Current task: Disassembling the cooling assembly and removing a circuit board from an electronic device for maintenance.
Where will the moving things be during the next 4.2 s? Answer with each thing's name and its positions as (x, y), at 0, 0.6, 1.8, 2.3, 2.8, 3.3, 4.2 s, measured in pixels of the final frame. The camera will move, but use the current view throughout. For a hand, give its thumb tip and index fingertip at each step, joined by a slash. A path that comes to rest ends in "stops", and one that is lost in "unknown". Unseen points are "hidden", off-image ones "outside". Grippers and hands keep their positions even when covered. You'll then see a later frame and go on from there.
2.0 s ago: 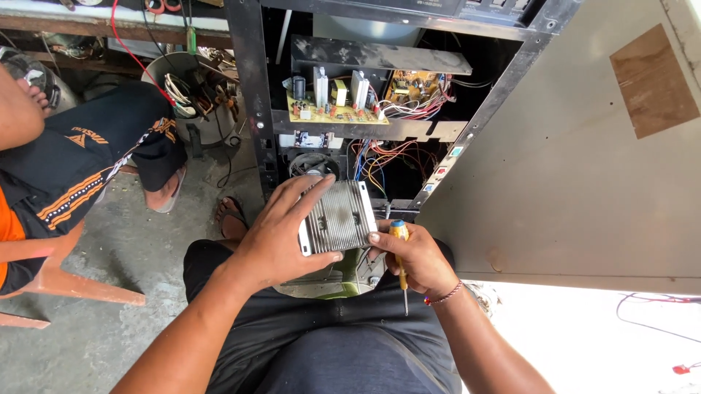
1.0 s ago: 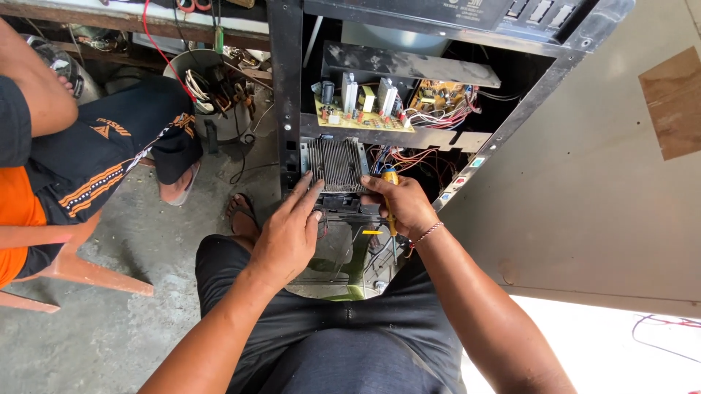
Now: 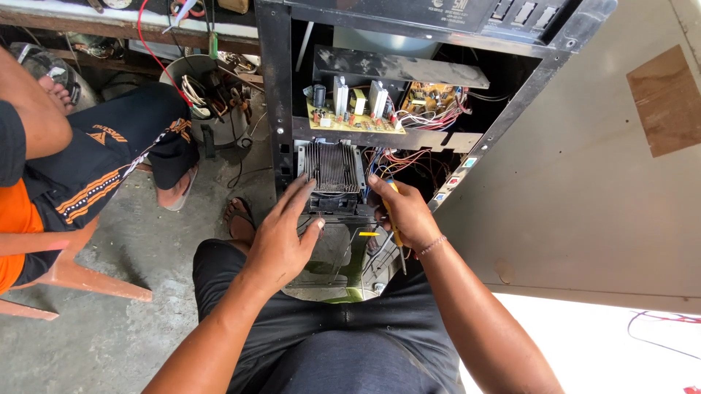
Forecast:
finned aluminum heatsink: (331, 169) (345, 171) stops
yellow screwdriver with blue cap: (395, 222) (375, 255) (444, 270) (444, 283) (426, 214) (420, 211) (427, 223)
left hand: (318, 221)/(314, 181) (337, 263)/(334, 214) (348, 211)/(355, 200) (327, 118)/(341, 134) (325, 107)/(338, 128) (330, 104)/(339, 128) (340, 127)/(341, 144)
right hand: (369, 178)/(371, 193) (371, 243)/(368, 221) (443, 236)/(427, 227) (435, 275)/(437, 254) (422, 227)/(435, 212) (419, 225)/(432, 213) (427, 235)/(445, 228)

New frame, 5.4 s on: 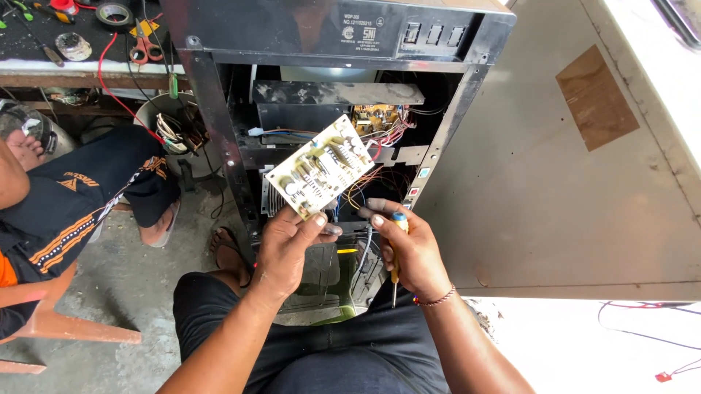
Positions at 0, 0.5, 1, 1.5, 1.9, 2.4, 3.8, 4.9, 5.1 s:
yellow screwdriver with blue cap: (398, 250) (395, 245) (409, 243) (420, 255) (428, 314) stops
yellow and green circuit board: (321, 167) (346, 204) (363, 216) (364, 216) (362, 218) (365, 222) (365, 221) stops
left hand: (321, 216)/(323, 204) (365, 251)/(358, 241) (368, 264)/(366, 251) (350, 253)/(342, 229) (344, 252)/(339, 231) (341, 254)/(341, 235) (343, 256)/(343, 237) (359, 263)/(339, 237) (360, 264)/(340, 237)
right hand: (374, 218)/(371, 202) (375, 220)/(373, 204) (388, 217)/(389, 210) (401, 223)/(396, 211) (402, 283)/(402, 278) stops

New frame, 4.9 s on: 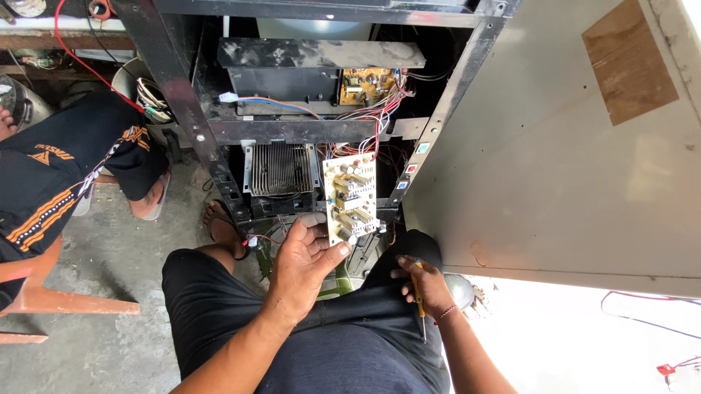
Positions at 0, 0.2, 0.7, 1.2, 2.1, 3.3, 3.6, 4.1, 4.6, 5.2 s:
yellow screwdriver with blue cap: (419, 298) (419, 298) (420, 297) (420, 297) (420, 296) (419, 297) (419, 297) (419, 297) (405, 264) (400, 244)
left hand: (349, 246)/(328, 217) (350, 247)/(329, 217) (350, 247)/(329, 218) (348, 246)/(331, 218) (346, 246)/(335, 221) (335, 241)/(329, 217) (333, 241)/(327, 215) (334, 241)/(329, 217) (330, 236)/(326, 213) (333, 227)/(332, 206)
right hand: (397, 260)/(400, 257) (398, 260)/(399, 257) (398, 260)/(399, 257) (398, 260)/(399, 257) (398, 260)/(399, 257) (399, 259)/(399, 257) (399, 260)/(399, 257) (399, 259)/(399, 256) (386, 237)/(388, 216) (375, 224)/(375, 203)

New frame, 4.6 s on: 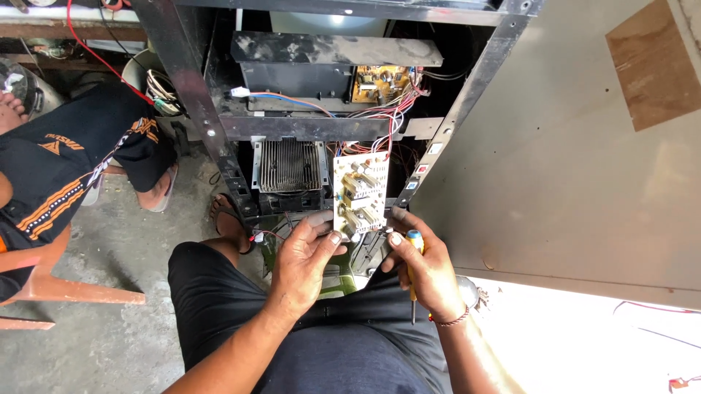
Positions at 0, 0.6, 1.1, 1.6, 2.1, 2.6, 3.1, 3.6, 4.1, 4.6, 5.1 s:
yellow screwdriver with blue cap: (413, 267) (408, 246) (417, 250) (440, 270) (412, 281) (411, 271) (413, 271) (413, 271) (411, 271) (412, 271) (418, 272)
yellow and green circuit board: (360, 195) (367, 194) (377, 201) (365, 198) (358, 198) (363, 197) (362, 198) (336, 188) (300, 151) (302, 140) (300, 137)
left hand: (337, 236)/(334, 212) (341, 227)/(340, 205) (371, 237)/(352, 189) (325, 200)/(374, 203) (312, 193)/(365, 198) (315, 195)/(363, 204) (315, 197)/(360, 204) (316, 224)/(311, 197) (292, 193)/(230, 102) (284, 182)/(246, 85) (279, 182)/(247, 83)
right hand: (395, 239)/(396, 217) (384, 225)/(385, 204) (380, 243)/(391, 221) (406, 261)/(411, 235) (398, 283)/(407, 268) (400, 267)/(405, 262) (400, 266)/(406, 262) (400, 266)/(405, 261) (399, 266)/(404, 263) (400, 266)/(405, 263) (410, 282)/(409, 257)

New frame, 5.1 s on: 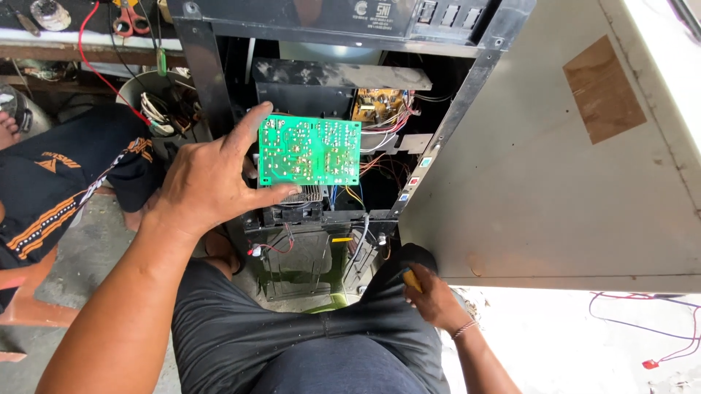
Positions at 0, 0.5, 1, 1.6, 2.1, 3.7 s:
yellow screwdriver with blue cap: (413, 281) (419, 183) (374, 148) (381, 159) (379, 162) (477, 203)
left hand: (290, 192)/(264, 103) (294, 187)/(267, 101) (293, 188)/(267, 101) (296, 197)/(276, 107) (297, 195)/(280, 113) (302, 192)/(280, 114)
right hand: (406, 291)/(404, 267) (375, 201)/(392, 153) (339, 187)/(352, 114) (344, 191)/(359, 117) (340, 190)/(357, 117) (499, 217)/(495, 193)

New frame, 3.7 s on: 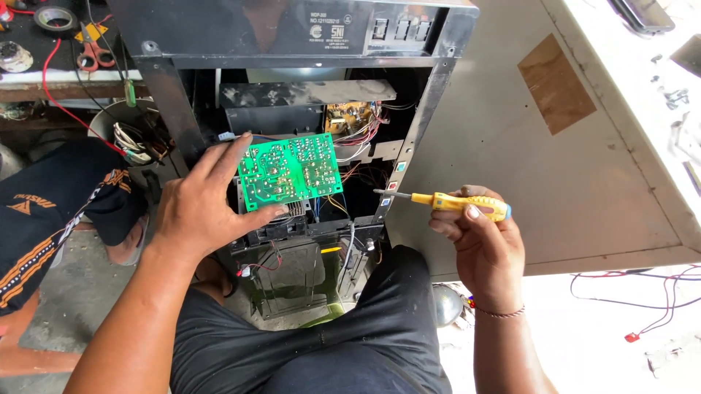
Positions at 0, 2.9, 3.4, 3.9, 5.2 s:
yellow screwdriver with blue cap: (451, 202) outside outside outside hidden
right hand: (473, 213)/(467, 191) outside outside outside (318, 206)/(321, 134)

